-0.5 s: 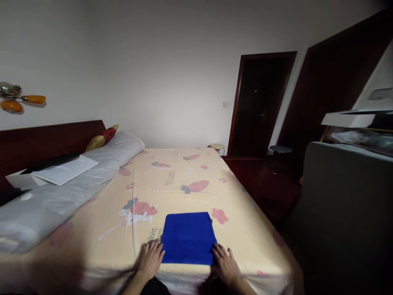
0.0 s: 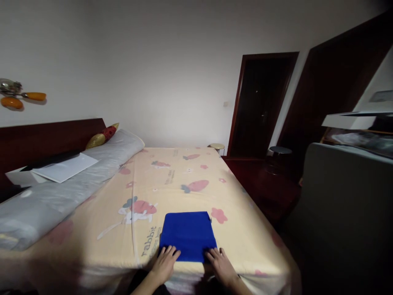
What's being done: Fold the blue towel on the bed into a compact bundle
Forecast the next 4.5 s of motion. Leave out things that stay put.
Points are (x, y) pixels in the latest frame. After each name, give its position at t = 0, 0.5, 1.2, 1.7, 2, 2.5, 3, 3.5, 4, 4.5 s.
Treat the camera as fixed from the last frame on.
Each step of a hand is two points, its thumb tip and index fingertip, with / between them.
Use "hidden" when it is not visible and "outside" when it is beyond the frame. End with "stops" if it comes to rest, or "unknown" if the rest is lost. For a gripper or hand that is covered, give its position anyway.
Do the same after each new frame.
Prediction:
blue towel: (188, 237) (187, 241) (189, 241) (188, 243) (189, 240) (188, 241) stops
left hand: (170, 265)/(180, 252) (169, 266)/(177, 254) (163, 264)/(169, 252) (161, 258)/(167, 246) (177, 266)/(187, 254) (164, 259)/(173, 249) (171, 268)/(179, 252) (165, 266)/(173, 252) (166, 265)/(173, 253) (176, 268)/(187, 248)
right hand: (213, 265)/(204, 254) (214, 264)/(209, 258) (218, 266)/(210, 249) (220, 258)/(213, 246) (211, 274)/(196, 255) (218, 263)/(207, 248) (214, 265)/(203, 250) (216, 262)/(207, 253) (215, 267)/(209, 255) (206, 268)/(194, 250)

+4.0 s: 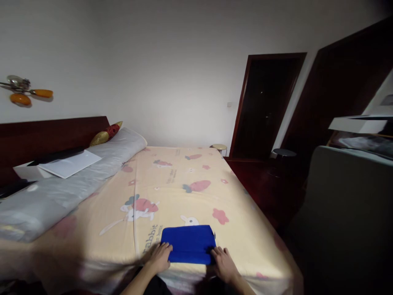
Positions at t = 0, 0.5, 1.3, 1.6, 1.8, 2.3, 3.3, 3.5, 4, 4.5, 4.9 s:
blue towel: (189, 244) (188, 242) (189, 252) (188, 249) (188, 248) (187, 252) (188, 202) (187, 224) (186, 235) (187, 237) (186, 233)
left hand: (166, 263)/(173, 252) (176, 266)/(188, 247) (164, 274)/(171, 261) (162, 265)/(168, 256) (161, 264)/(167, 253) (160, 269)/(166, 260) (162, 208)/(168, 201) (159, 238)/(166, 233) (169, 256)/(180, 243) (160, 260)/(172, 243) (162, 243)/(168, 239)
right hand: (215, 267)/(209, 255) (206, 267)/(194, 249) (216, 273)/(214, 262) (219, 264)/(213, 253) (219, 265)/(213, 254) (217, 267)/(214, 259) (210, 209)/(209, 205) (212, 236)/(209, 231) (204, 254)/(194, 242) (216, 260)/(207, 243) (212, 243)/(210, 237)

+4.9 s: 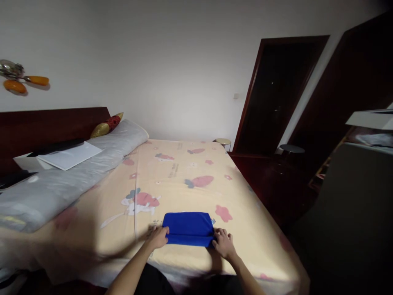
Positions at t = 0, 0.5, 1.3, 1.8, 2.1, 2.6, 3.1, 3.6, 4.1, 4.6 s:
left hand: (163, 239)/(169, 235) (179, 247)/(186, 230) (166, 246)/(171, 236) (175, 251)/(180, 232) (162, 251)/(171, 236) (178, 244)/(183, 226) (172, 238)/(178, 227) (169, 240)/(174, 231) (182, 247)/(187, 228) (159, 244)/(166, 232)
right hand: (215, 241)/(212, 235) (197, 246)/(192, 231) (210, 246)/(206, 239) (199, 252)/(199, 232) (209, 252)/(204, 237) (200, 237)/(196, 226) (202, 235)/(199, 228) (208, 237)/(203, 229) (191, 247)/(187, 228) (212, 242)/(206, 234)

